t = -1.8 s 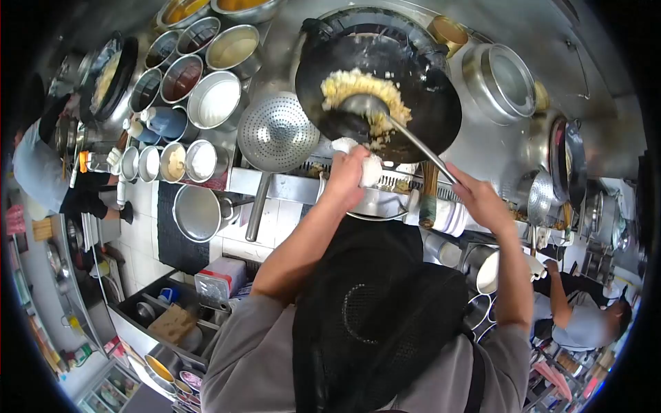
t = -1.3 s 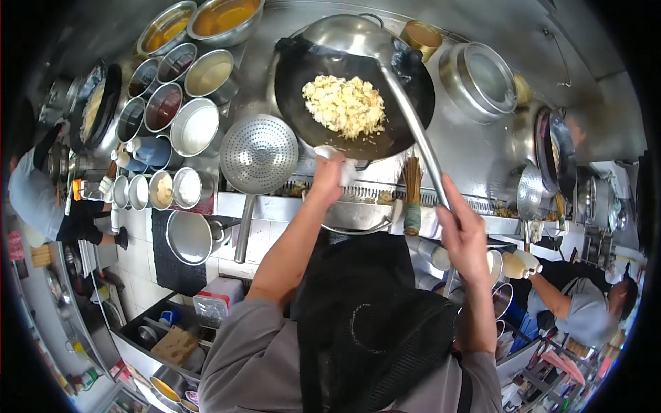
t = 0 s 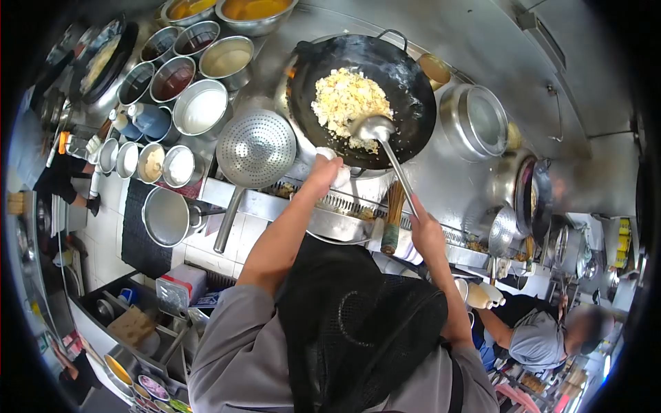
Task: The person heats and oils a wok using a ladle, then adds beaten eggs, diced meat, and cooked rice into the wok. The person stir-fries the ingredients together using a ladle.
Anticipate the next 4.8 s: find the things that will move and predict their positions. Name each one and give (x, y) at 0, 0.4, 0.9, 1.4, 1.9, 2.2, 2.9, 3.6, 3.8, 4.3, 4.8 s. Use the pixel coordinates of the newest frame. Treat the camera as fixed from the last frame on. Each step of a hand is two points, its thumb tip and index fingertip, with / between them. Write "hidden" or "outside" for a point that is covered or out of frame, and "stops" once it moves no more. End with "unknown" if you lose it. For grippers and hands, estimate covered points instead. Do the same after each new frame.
long metal ladle with wooden handle: (396, 165) (377, 142) (371, 125) (365, 154) (390, 150) (386, 148) (380, 117) (353, 138) (378, 137) (359, 152) (377, 150)
right hand: (415, 216)/(415, 197) (395, 182)/(398, 163) (384, 184)/(389, 162) (384, 201)/(386, 181) (409, 218)/(414, 196) (409, 196)/(408, 176) (380, 152)/(388, 138) (374, 182)/(378, 163) (392, 198)/(398, 175) (378, 203)/(381, 181) (398, 217)/(403, 191)

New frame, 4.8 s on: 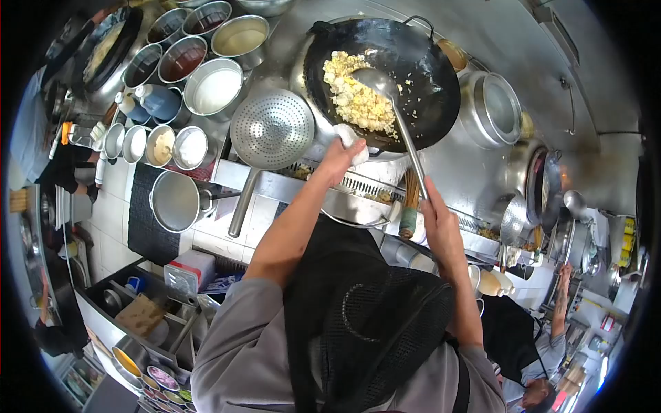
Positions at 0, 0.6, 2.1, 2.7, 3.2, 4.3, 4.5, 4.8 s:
black wok: (382, 86) (383, 85) (387, 84) (388, 122) (394, 118) (383, 84) stops
long metal ladle with wooden handle: (404, 132) (398, 135) (400, 121) (440, 210) (421, 178) (419, 130) (399, 146) (404, 165)
left hand: (363, 139)/(359, 137) (362, 136)/(359, 134) (359, 130)/(357, 134) (370, 184)/(373, 179) (369, 177)/(373, 176) (364, 145)/(359, 142) (364, 144)/(358, 138) (367, 144)/(358, 136)
right hand: (424, 200)/(430, 175) (413, 182)/(418, 161) (417, 169)/(422, 145) (484, 245)/(476, 223) (462, 222)/(456, 201) (441, 182)/(441, 158) (418, 196)/(420, 175) (423, 214)/(425, 192)

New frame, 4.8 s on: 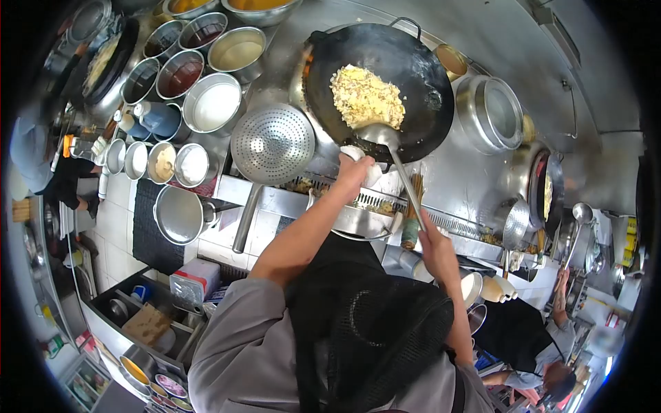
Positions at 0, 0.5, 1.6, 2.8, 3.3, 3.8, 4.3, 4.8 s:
black wok: (379, 93) (379, 93) (381, 93) (387, 133) (378, 138) (383, 94) stops
long metal ladle with wooden handle: (405, 180) (399, 144) (394, 136) (423, 206) (416, 160) (461, 125) (427, 80) (415, 102)
left hand: (367, 157)/(359, 149) (367, 154)/(363, 145) (366, 153)/(363, 149) (369, 199)/(371, 197) (361, 214)/(361, 201) (369, 158)/(367, 150) (367, 158)/(361, 149) (368, 163)/(358, 151)
right hand: (424, 229)/(426, 206) (413, 193)/(416, 171) (412, 185)/(414, 163) (462, 249)/(455, 229) (438, 211)/(432, 194) (511, 82)/(496, 92) (424, 35)/(431, 69) (411, 93)/(412, 108)

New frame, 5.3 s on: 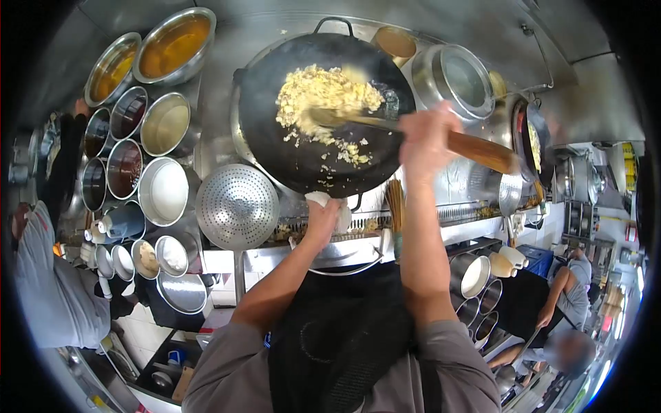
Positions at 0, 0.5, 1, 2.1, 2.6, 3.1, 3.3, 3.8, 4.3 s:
black wok: (326, 115) (327, 115) (327, 114) (324, 117) (323, 115) (333, 128) (340, 164) (340, 147) (327, 116)
long metal ladle with wooden handle: (382, 124) (381, 109) (329, 195) (399, 110) (378, 97) (392, 213) (459, 237) (502, 221) (416, 155)
left hand: (337, 200)/(331, 186) (333, 197)/(328, 186) (333, 191)/(324, 180) (333, 198)/(329, 186) (328, 189)/(323, 183) (336, 190)/(334, 178) (351, 226)/(349, 214) (339, 227)/(333, 211) (333, 192)/(324, 178)
right hand: (443, 99)/(430, 124) (428, 31)/(425, 58) (277, 197)/(314, 198) (420, 37)/(426, 66) (395, 17)/(401, 54) (362, 181)/(381, 197) (448, 209)/(457, 223) (552, 199)/(536, 208) (411, 121)/(423, 149)

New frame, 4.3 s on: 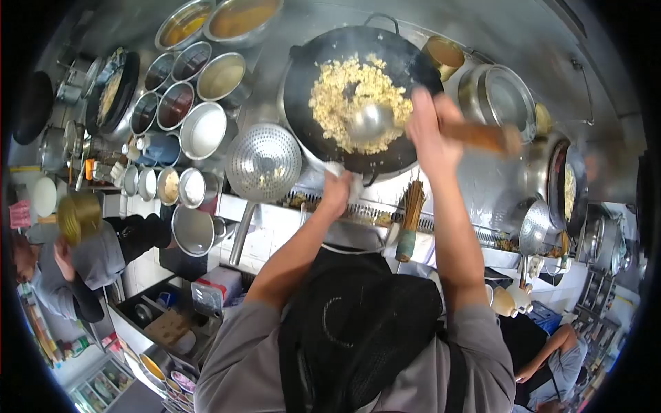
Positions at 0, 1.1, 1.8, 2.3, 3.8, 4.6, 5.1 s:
black wok: (362, 100) (361, 99) (361, 99) (364, 99) (361, 113) (360, 114) (361, 102)
long metal ladle with wooden handle: (416, 127) (399, 64) (365, 155) (420, 109) (380, 121) (423, 114) (390, 156)
right hand: (415, 95)/(424, 123) (444, 29)/(440, 56) (367, 135)/(378, 155) (471, 64)/(467, 86) (375, 67)/(387, 96) (452, 69)/(442, 87) (415, 144)/(409, 168)

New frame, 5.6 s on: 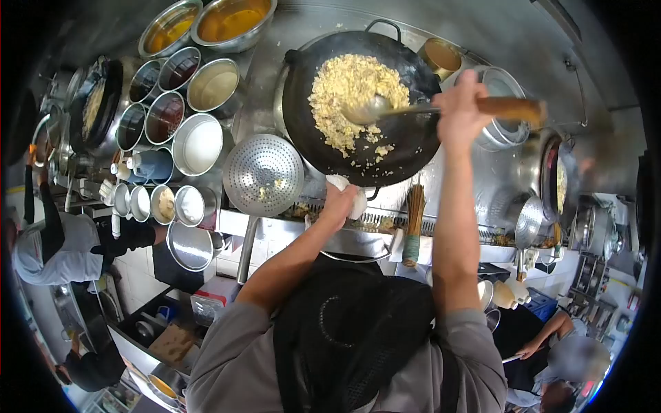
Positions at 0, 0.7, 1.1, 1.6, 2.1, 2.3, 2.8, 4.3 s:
black wok: (362, 108) (362, 109) (364, 109) (365, 108) (365, 107) (364, 107) (364, 107) (375, 154)
long metal ladle with wooden handle: (419, 108) (391, 87) (382, 138) (410, 134) (442, 105) (411, 88) (398, 104) (517, 250)
left hand: (354, 186)/(346, 171) (353, 181)/(344, 164) (350, 184)/(345, 170) (350, 186)/(346, 171) (350, 184)/(347, 170) (349, 179)/(348, 167) (351, 184)/(340, 170) (360, 210)/(361, 205)
right hand: (473, 72)/(466, 94) (400, 34)/(407, 62) (355, 132)/(380, 153) (438, 121)/(434, 139) (488, 47)/(481, 70) (437, 48)/(433, 73) (380, 52)/(392, 80) (571, 240)/(545, 245)

